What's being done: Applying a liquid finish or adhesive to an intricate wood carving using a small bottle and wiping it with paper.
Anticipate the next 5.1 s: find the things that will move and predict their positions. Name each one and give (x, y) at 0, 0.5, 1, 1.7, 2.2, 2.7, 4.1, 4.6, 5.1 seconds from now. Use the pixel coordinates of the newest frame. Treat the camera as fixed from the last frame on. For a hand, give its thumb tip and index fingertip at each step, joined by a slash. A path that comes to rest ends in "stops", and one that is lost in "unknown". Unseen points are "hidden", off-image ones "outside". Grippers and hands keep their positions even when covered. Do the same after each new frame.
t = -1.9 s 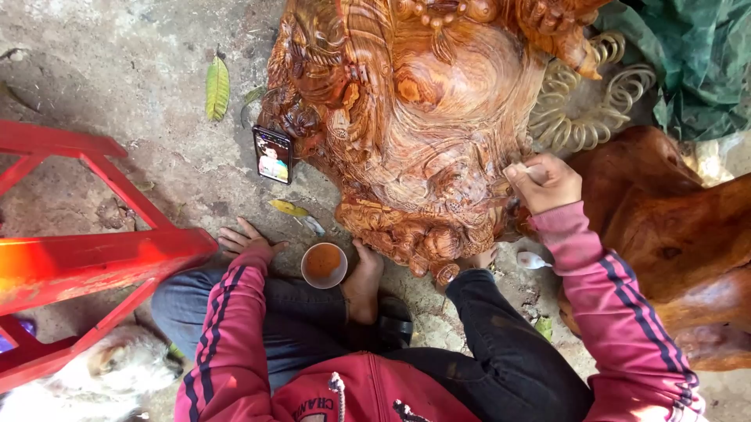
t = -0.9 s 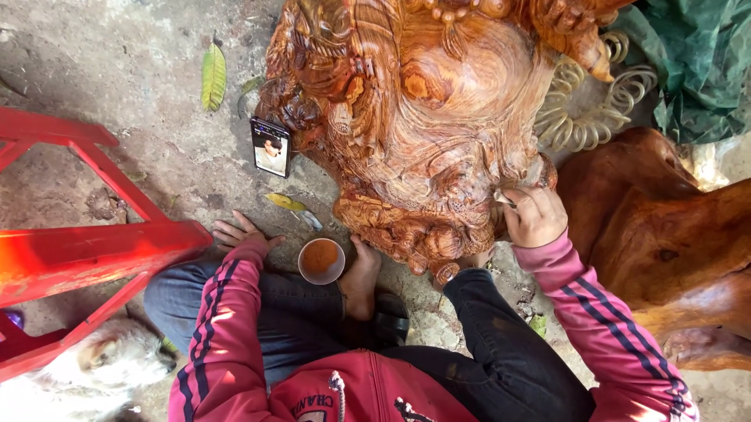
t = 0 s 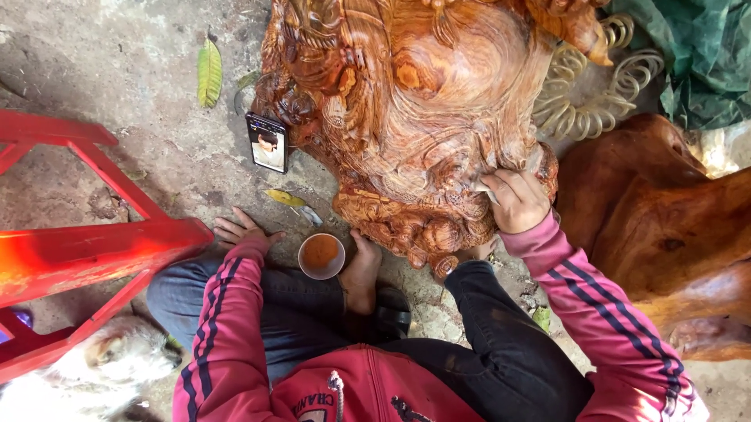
small folded piece of paper: (485, 190) (495, 197) (502, 201) (468, 198) (477, 184) (478, 192) (496, 187) (496, 189) (501, 185)
right hand: (486, 177)/(481, 177) (501, 188)/(498, 187) (504, 197)/(501, 194) (470, 190)/(466, 191) (468, 187)/(480, 190) (477, 194)/(483, 190) (489, 184)/(490, 190) (491, 187)/(494, 187) (497, 184)/(501, 184)

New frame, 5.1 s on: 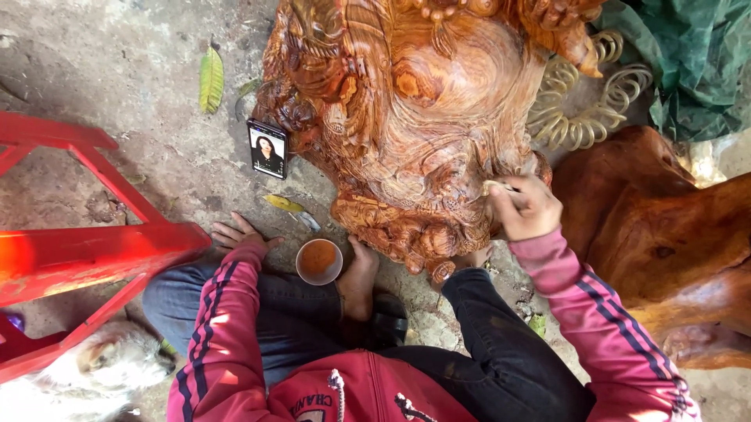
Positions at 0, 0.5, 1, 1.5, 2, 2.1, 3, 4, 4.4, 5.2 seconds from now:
small folded piece of paper: (494, 186) (472, 169) (467, 182) (460, 176) (459, 195) (465, 181) (467, 166) (535, 120) (531, 116) (544, 109)
right hand: (490, 186)/(493, 185) (469, 165)/(472, 166) (452, 178)/(461, 184) (464, 157)/(463, 167) (468, 164)/(467, 175) (475, 151)/(473, 162) (464, 156)/(468, 165) (519, 124)/(526, 122) (518, 122)/(525, 128) (533, 101)/(542, 105)

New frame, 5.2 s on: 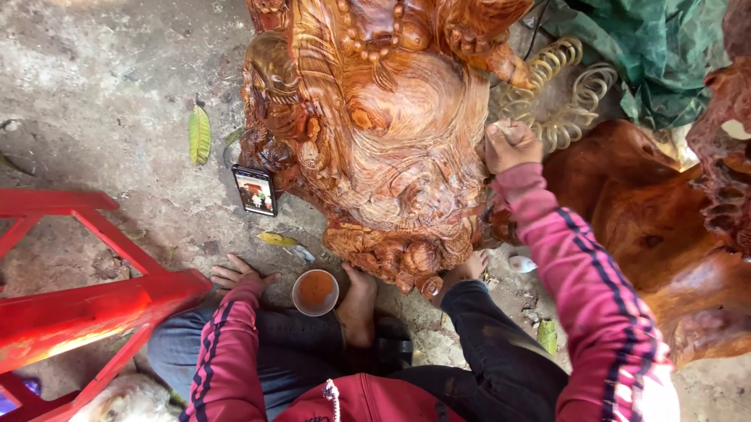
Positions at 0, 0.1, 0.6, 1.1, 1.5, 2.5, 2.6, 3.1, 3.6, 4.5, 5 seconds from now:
small folded piece of paper: (501, 127) (504, 134) (484, 161) (495, 168) (505, 173) (499, 178) (491, 161) (484, 152) (481, 143) (480, 210) (459, 248)
right hand: (489, 121)/(498, 123) (490, 139)/(501, 135) (473, 166)/(482, 157) (492, 175)/(492, 166) (497, 176)/(502, 172) (487, 177)/(499, 177) (483, 162)/(495, 165) (476, 153)/(484, 153) (469, 144)/(483, 144) (477, 206)/(482, 208) (460, 246)/(456, 239)

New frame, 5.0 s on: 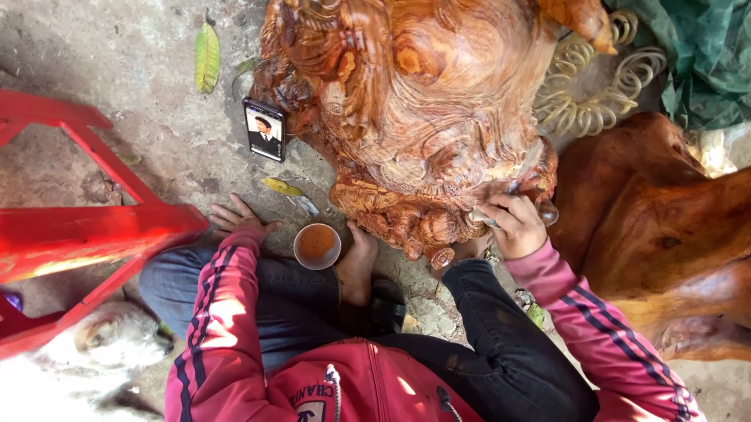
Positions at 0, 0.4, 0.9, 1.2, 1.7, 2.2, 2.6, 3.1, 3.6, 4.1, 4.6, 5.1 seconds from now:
small folded piece of paper: (481, 216) (462, 211) (465, 213) (451, 209) (452, 213) (468, 221) (459, 216) (473, 220) (475, 216) (496, 226) (491, 224) (489, 203)
right hand: (482, 214)/(479, 206) (471, 205)/(463, 200) (472, 210)/(463, 202) (456, 199)/(448, 196) (457, 206)/(451, 203) (470, 214)/(467, 210) (460, 206)/(452, 203) (475, 211)/(470, 208) (479, 209)/(473, 205) (497, 226)/(493, 220) (499, 221)/(492, 217) (496, 204)/(485, 200)

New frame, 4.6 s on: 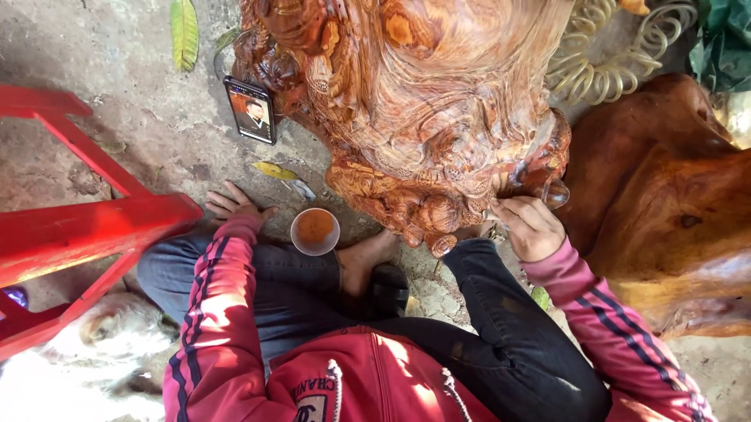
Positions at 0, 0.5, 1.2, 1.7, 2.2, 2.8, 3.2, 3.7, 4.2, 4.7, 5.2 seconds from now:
small folded piece of paper: (493, 216) (491, 192) (467, 220) (474, 224) (478, 212) (478, 214) (471, 212) (467, 227) (488, 187) (471, 212) (470, 216)
left hand: (276, 208)/(223, 181) (276, 208)/(225, 181) (276, 209)/(224, 181) (276, 210)/(223, 184) (280, 211)/(228, 185) (277, 211)/(226, 184) (272, 217)/(232, 189) (264, 245)/(240, 240) (264, 246)/(243, 239) (263, 245)/(245, 239) (254, 245)/(237, 237)
right hand: (501, 212)/(493, 208) (498, 192)/(486, 188) (470, 222)/(463, 221) (486, 219)/(476, 216) (494, 207)/(483, 207) (493, 205)/(484, 205) (478, 218)/(469, 217) (477, 225)/(465, 221) (492, 202)/(483, 197) (484, 207)/(476, 210) (476, 219)/(466, 212)

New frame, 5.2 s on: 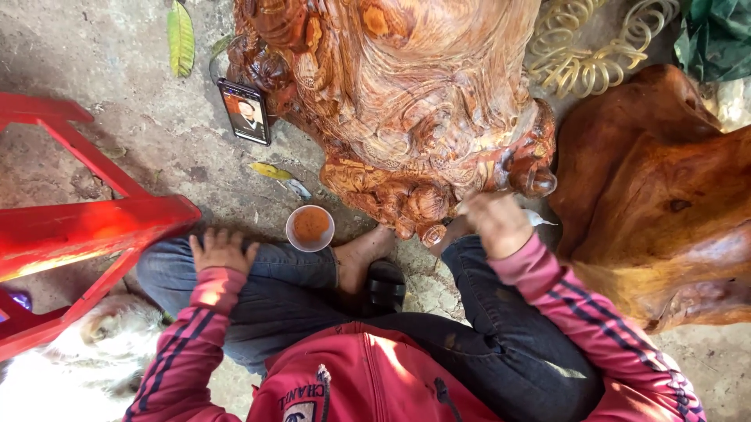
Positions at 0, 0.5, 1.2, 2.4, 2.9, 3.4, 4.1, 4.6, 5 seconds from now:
small folded piece of paper: (464, 207) (482, 191) (477, 202) (465, 222) (476, 213) (478, 197) (482, 197) (473, 200) (467, 208)
left hand: (254, 243)/(238, 235) (241, 240)/(226, 232) (244, 237)/(229, 231) (249, 236)/(233, 231) (249, 235)/(234, 230) (247, 235)/(232, 230) (252, 220)/(239, 225) stops
right hand: (469, 210)/(459, 204) (488, 191)/(479, 188) (486, 201)/(476, 195) (470, 212)/(466, 213) (483, 204)/(478, 202) (485, 206)/(469, 184) (478, 194)/(488, 187) (470, 212)/(477, 186) (467, 222)/(475, 197)

